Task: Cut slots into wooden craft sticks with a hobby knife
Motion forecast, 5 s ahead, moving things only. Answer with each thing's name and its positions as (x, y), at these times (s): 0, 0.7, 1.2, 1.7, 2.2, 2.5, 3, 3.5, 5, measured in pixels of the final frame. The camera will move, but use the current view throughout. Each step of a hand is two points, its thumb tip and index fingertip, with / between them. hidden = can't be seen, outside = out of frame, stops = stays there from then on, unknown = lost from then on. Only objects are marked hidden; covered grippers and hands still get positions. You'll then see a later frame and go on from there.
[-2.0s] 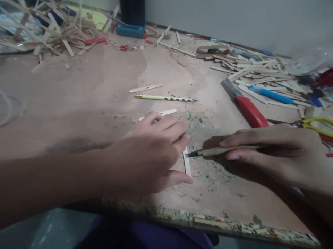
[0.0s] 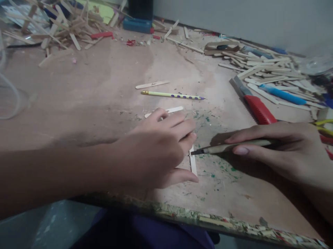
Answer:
right hand: (222, 145)/(221, 141) (220, 151)/(217, 148) (222, 150)/(220, 147) stops

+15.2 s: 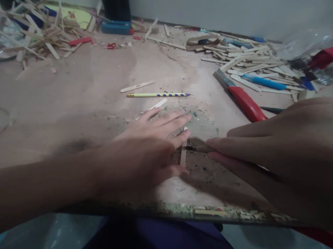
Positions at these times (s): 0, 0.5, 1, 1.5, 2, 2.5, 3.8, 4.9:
hobby knife with wooden handle: hidden hidden (209, 154) (206, 160) (210, 134) (204, 139) (199, 142) (200, 140)
wooden craft stick: (184, 150) (184, 150) (184, 150) (182, 151) (185, 142) (181, 141) (179, 139) (182, 141)
left hand: (185, 168)/(189, 135) (187, 168)/(189, 134) (187, 169)/(187, 135) (188, 172)/(186, 135) (166, 133)/(160, 145) (160, 133)/(159, 148) (166, 128)/(161, 146) (163, 129)/(158, 148)

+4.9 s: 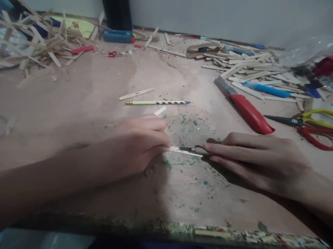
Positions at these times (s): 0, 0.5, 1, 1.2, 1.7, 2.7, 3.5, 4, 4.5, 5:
left hand: (162, 139)/(157, 159) (162, 139)/(159, 159) (166, 140)/(162, 155) (163, 140)/(160, 157) (165, 141)/(161, 158) (164, 140)/(161, 158) (168, 140)/(165, 153) (161, 138)/(156, 151) (164, 139)/(159, 151) (165, 141)/(157, 153)
right hand: (214, 154)/(197, 153) (214, 156)/(196, 152) (213, 156)/(198, 151) (216, 155)/(196, 152) (214, 154)/(199, 151) (213, 156)/(196, 151) (210, 154)/(196, 148) (211, 156)/(194, 151) (205, 157)/(192, 152) (207, 156)/(193, 153)

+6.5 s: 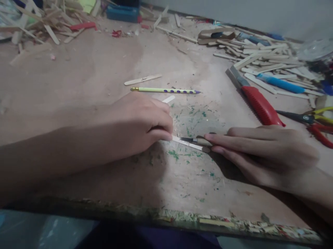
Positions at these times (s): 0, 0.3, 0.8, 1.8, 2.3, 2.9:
hobby knife with wooden handle: (203, 142) (201, 143) (198, 142) (194, 142) (191, 142) (186, 141)
left hand: (176, 127)/(163, 142) (173, 129)/(164, 141) (173, 129)/(163, 141) (155, 156)/(159, 153) (159, 158)/(158, 156) (159, 159)/(152, 163)
right hand: (214, 145)/(201, 143) (213, 148)/(199, 143) (207, 149)/(197, 144) (206, 148)/(194, 141) unknown

